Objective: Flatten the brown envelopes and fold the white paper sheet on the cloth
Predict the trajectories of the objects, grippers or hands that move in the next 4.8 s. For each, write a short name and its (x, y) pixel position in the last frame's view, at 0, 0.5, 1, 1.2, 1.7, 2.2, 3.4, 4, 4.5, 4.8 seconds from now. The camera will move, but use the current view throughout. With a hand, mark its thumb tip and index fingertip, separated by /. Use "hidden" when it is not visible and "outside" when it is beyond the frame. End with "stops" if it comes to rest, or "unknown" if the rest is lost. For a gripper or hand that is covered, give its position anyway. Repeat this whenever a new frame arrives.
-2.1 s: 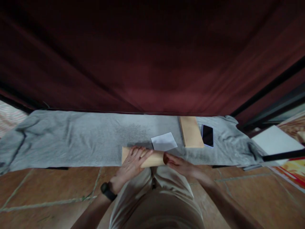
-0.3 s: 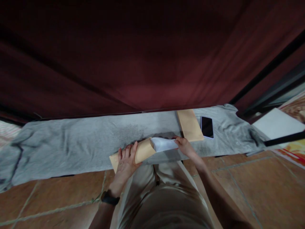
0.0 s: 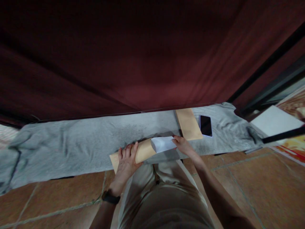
single brown envelope: (133, 155) (136, 154) (140, 152) (140, 152) (141, 151) (146, 134) stops
folded white paper sheet: (163, 144) (157, 145) (158, 143) (158, 142) (159, 142) (166, 136) hidden hidden hidden hidden
left hand: (140, 159)/(137, 143) (144, 159)/(138, 142) (148, 158)/(142, 141) (148, 158)/(142, 141) (148, 157)/(142, 142) (143, 147)/(129, 140) (146, 146)/(142, 137) (152, 148)/(152, 141) (148, 150)/(154, 144) (148, 151)/(154, 145)
right hand: (172, 141)/(169, 141) (164, 144)/(164, 148) (157, 148)/(154, 149) (157, 147)/(155, 147) (159, 147)/(160, 138) (162, 140)/(163, 141) (168, 143)/(165, 139) (161, 146)/(157, 142) (161, 146)/(157, 146) (161, 146)/(157, 145)

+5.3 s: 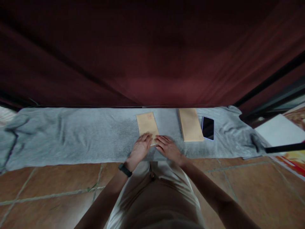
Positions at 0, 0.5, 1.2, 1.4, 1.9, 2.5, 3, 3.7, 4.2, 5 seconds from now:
left hand: (151, 141)/(153, 136) (150, 119)/(151, 113) (156, 138)/(159, 131) (156, 146)/(157, 136) (149, 147)/(152, 144) (149, 152)/(154, 144) (149, 155)/(151, 144) (156, 141)/(158, 133) (155, 123)/(153, 116) (154, 142)/(156, 134)

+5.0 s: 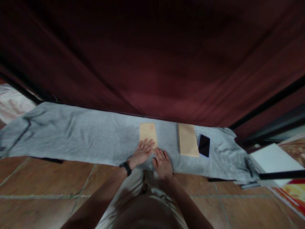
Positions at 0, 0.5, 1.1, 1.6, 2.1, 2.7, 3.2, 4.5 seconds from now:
left hand: (152, 151)/(154, 144) (144, 154)/(144, 145) (149, 151)/(146, 139) (152, 150)/(147, 144) (148, 154)/(145, 146) (148, 154)/(144, 147) (150, 156)/(143, 148) (149, 131)/(150, 126)
right hand: (154, 159)/(154, 151) (155, 159)/(154, 151) (155, 156)/(154, 149) (155, 150)/(153, 152) (160, 159)/(157, 152) (155, 158)/(152, 153) (153, 154)/(151, 147) (152, 155)/(150, 147)

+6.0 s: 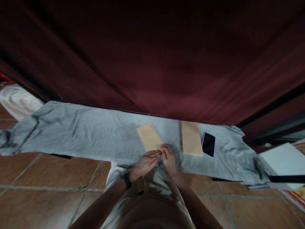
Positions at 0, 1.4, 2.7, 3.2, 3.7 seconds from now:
left hand: (158, 160)/(163, 154) (158, 143)/(160, 136) (162, 167)/(163, 156) (161, 168)/(164, 157) (162, 169)/(163, 159)
right hand: (164, 153)/(159, 147) (160, 160)/(155, 154) (154, 142)/(153, 134) (147, 133)/(150, 126) (138, 139)/(137, 132)

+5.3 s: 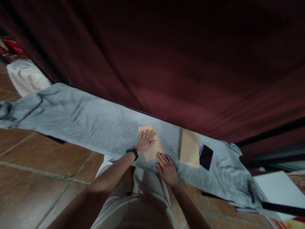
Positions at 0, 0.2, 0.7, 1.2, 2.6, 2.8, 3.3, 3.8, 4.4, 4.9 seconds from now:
left hand: (155, 141)/(156, 134) (156, 138)/(158, 132) (159, 153)/(162, 146) (159, 173)/(161, 160) (157, 148)/(158, 138) (154, 146)/(154, 137) (145, 142)/(143, 133) (146, 143)/(145, 135) (163, 146)/(166, 143) (165, 148)/(169, 144)
right hand: (158, 164)/(155, 156) (158, 165)/(155, 157) (161, 165)/(157, 157) (164, 151)/(161, 151) (160, 148)/(161, 141) (158, 149)/(160, 141) (154, 148)/(159, 139) (153, 149)/(158, 141) (152, 156)/(152, 148) (157, 161)/(153, 158)

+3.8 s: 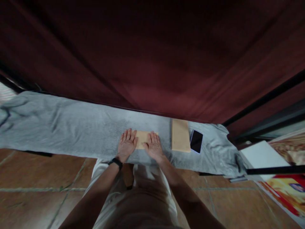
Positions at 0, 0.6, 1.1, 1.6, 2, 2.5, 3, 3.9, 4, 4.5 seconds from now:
left hand: (136, 139)/(135, 131) (154, 139)/(157, 136) (156, 141)/(160, 136) (156, 140)/(160, 134) (160, 136)/(159, 128) (158, 130)/(155, 123) (144, 131)/(143, 124) (146, 136)/(146, 129) (150, 138)/(151, 131) (153, 148)/(156, 140)
right hand: (144, 144)/(149, 135) (144, 150)/(144, 143) (149, 154)/(145, 152) (155, 156)/(153, 148) stops

